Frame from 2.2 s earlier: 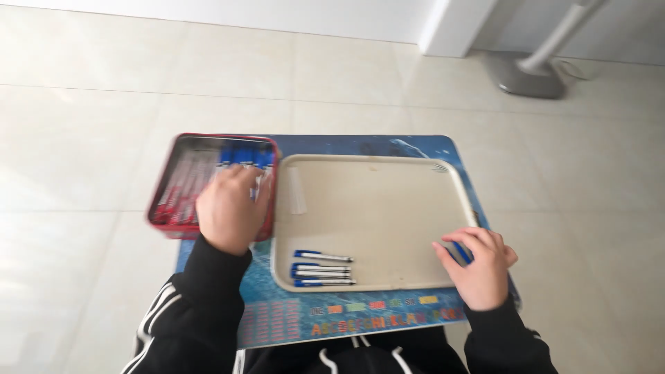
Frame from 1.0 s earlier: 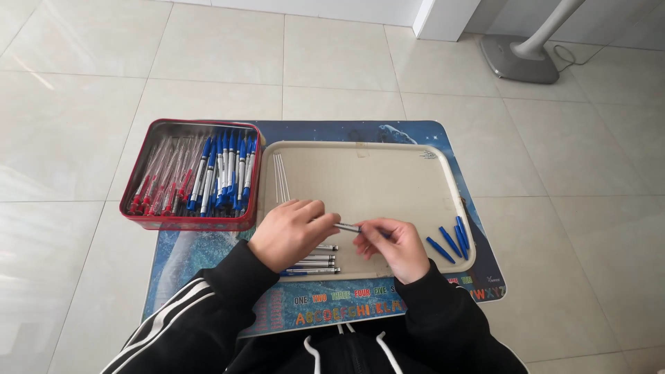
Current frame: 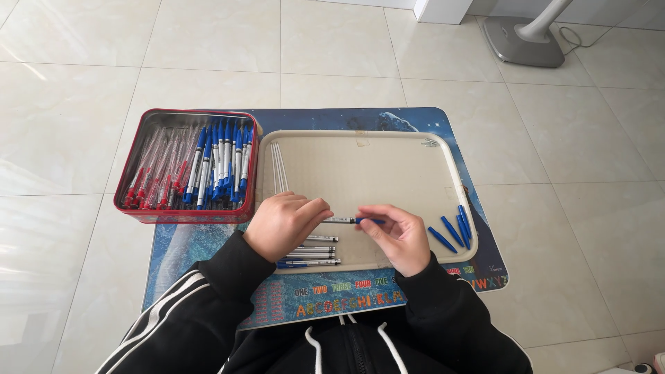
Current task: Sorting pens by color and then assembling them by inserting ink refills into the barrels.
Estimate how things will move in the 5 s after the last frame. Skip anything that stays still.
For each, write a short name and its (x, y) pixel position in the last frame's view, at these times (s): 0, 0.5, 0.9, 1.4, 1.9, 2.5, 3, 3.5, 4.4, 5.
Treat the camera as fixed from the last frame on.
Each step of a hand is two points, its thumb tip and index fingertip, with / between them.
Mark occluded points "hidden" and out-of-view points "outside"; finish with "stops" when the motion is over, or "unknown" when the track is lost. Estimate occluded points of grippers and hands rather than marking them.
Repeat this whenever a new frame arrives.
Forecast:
white pen barrel with blue clip: (332, 219) (329, 219) (328, 219) (323, 205) (315, 235) stops
blue pen grip section: (371, 221) (369, 221) (371, 223) (395, 219) (399, 219) (381, 233) (393, 226) (397, 225) (452, 164) (460, 192)
thin white ink refill: hidden hidden hidden (360, 207) (363, 203) (348, 227) (349, 208) (298, 169) (282, 166) (282, 166)
left hand: (328, 211)/(323, 216) (334, 221)/(328, 215) (334, 219)/(325, 217) (324, 208)/(318, 205) (312, 229)/(310, 231) (332, 224)/(338, 222) (333, 206)/(337, 199) (298, 189)/(300, 193) (284, 192)/(291, 178) (300, 191)/(294, 181)
right hand: (359, 222)/(357, 210) (363, 218)/(353, 216) (359, 223)/(351, 220) (375, 214)/(374, 209) (375, 211)/(374, 206) (356, 233)/(357, 228) (370, 220)/(369, 218) (373, 218)/(371, 215) (437, 163)/(436, 162) (440, 183)/(438, 179)

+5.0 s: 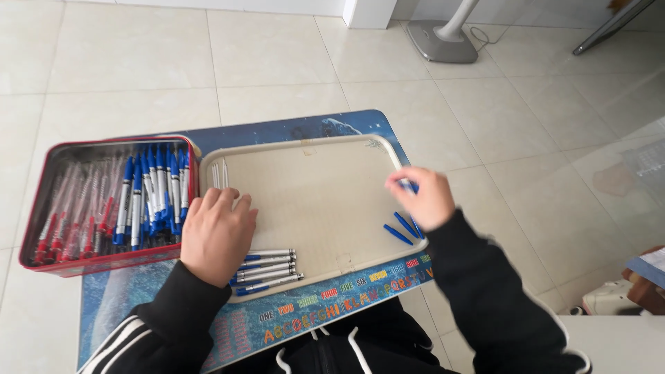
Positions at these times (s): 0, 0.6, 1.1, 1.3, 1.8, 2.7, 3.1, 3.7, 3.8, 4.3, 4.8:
blue pen grip section: (409, 186) (398, 230) (407, 228) stops
white pen barrel with blue clip: hidden hidden hidden hidden (152, 193) (301, 256) (297, 246) (300, 249) (300, 249) (300, 249) (305, 246)
blue pen grip section: hidden hidden hidden hidden (156, 178) (344, 246) (332, 240) (342, 242) stops
left hand: (253, 209)/(245, 201) (254, 210)/(248, 203) (125, 189)/(114, 185) (165, 198)/(147, 207) (141, 209)/(135, 221) (294, 260)/(293, 267) (287, 249)/(290, 245) (297, 253)/(292, 252) (296, 254)/(291, 252) (296, 253)/(291, 251) (297, 256)/(297, 246)
right hand: (390, 181)/(388, 177) (382, 228)/(384, 224) (387, 219)/(387, 220) (333, 233)/(333, 231) (330, 232)/(324, 234) (332, 251)/(324, 246) (327, 243)/(313, 235) (331, 245)/(325, 240) stops

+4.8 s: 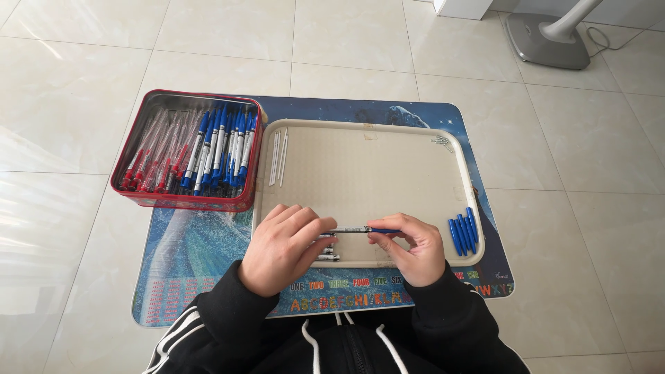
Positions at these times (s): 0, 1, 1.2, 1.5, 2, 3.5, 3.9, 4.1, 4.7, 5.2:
white pen barrel with blue clip: (343, 230) (333, 233) (333, 232) (312, 228) stops
blue pen grip section: (384, 231) (381, 239) (388, 241) (409, 232) (395, 241) (459, 183) (461, 158) (474, 160) (456, 232) (452, 242)
thin white ink refill: hidden hidden (359, 237) (372, 218) (357, 236) (276, 146) (280, 155) stops
left hand: (333, 237)/(335, 227) (333, 234)/(326, 230) (329, 232)/(321, 231) (302, 233)/(293, 235) (326, 249)/(327, 235) (306, 181)/(288, 185) (306, 183)/(286, 187) (304, 181)/(286, 186) (302, 183)/(289, 184) (231, 157)/(211, 167)
right hand: (370, 235)/(367, 223) (362, 242)/(361, 220) (361, 239)/(357, 234) (382, 223)/(380, 223) (367, 238)/(365, 236) (439, 181)/(435, 177) (451, 158)/(451, 151) (456, 161)/(458, 158) (436, 226)/(439, 226) (358, 236)/(357, 234)

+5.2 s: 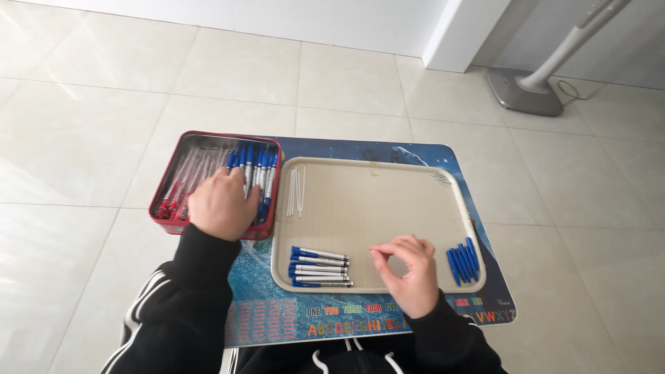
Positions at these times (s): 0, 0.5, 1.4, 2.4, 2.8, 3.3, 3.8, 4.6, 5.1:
white pen barrel with blue clip: hidden (248, 180) (304, 179) (349, 243) (349, 241) (349, 238) (351, 236) (333, 212) (327, 250)
blue pen grip section: hidden hidden (350, 168) (389, 245) (393, 241) (394, 240) (397, 238) (409, 252) (411, 252)
left hand: (256, 185)/(238, 194) (247, 187)/(236, 204) (286, 193)/(287, 183) (341, 234)/(334, 246) (348, 241)/(343, 239) (345, 239)/(348, 232) (349, 241)/(348, 226) (323, 216)/(327, 214) (319, 245)/(321, 244)
right hand: (371, 256)/(370, 255) (374, 252)/(372, 258) (394, 240)/(386, 228) (377, 252)/(378, 234) (385, 245)/(378, 238) (385, 244)/(380, 236) (387, 243)/(384, 236) (388, 241)/(382, 240) (393, 241)/(385, 241)

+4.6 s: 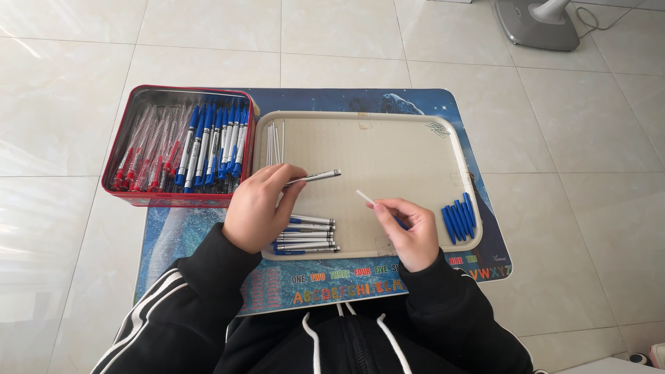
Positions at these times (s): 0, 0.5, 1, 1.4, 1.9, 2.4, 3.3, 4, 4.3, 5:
white pen barrel with blue clip: (314, 178) (311, 218) stops
blue pen grip section: (398, 219) (400, 220) (386, 228) (394, 222) (393, 224) (451, 150) (454, 204) (442, 226) stops
thin white ink refill: (369, 199) (372, 198) (352, 217) (303, 149) (283, 142) (281, 147) stops
left hand: (301, 183)/(306, 180) (300, 215)/(303, 213) (330, 211)/(339, 209) (295, 174)/(307, 169) (286, 179)/(279, 182) (307, 181)/(287, 186) (303, 184)/(291, 181) (214, 144)/(207, 144) (241, 148)/(218, 164) (236, 144)/(238, 143)
right hand: (375, 207)/(369, 206) (381, 207)/(372, 207) (359, 220)/(356, 221) (368, 210)/(364, 214) (366, 213)/(362, 217) (439, 147)/(438, 147) (427, 199)/(426, 198) (412, 209)/(414, 208) (346, 224)/(351, 230) (374, 204)/(364, 194)

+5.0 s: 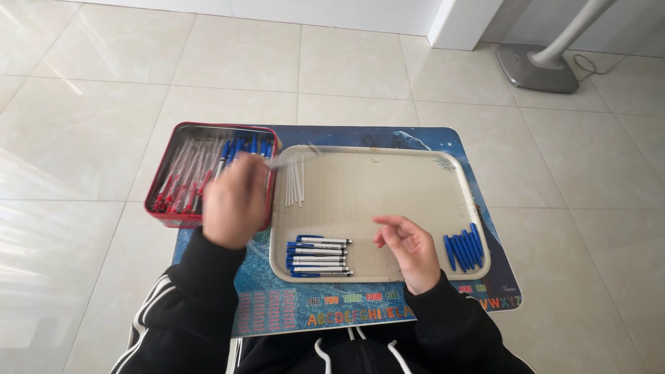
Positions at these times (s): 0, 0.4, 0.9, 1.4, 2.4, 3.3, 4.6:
white pen barrel with blue clip: (272, 164) (346, 230) (343, 230) (339, 231) (342, 224) (338, 230) (326, 231)
blue pen grip section: (308, 152) (385, 236) (378, 238) (383, 235) (386, 231) (384, 247) (399, 243)
left hand: (262, 171)/(264, 170) (339, 230)/(340, 227) (337, 228)/(333, 230) (341, 232)/(340, 228) (333, 222)/(335, 218) (338, 230)/(339, 226) (313, 193)/(316, 188)
right hand: (383, 228)/(374, 219) (368, 235)/(366, 225) (361, 242)/(357, 230) (370, 235)/(365, 230) (372, 235)/(371, 224) (363, 241)/(360, 236) (374, 233)/(369, 232)

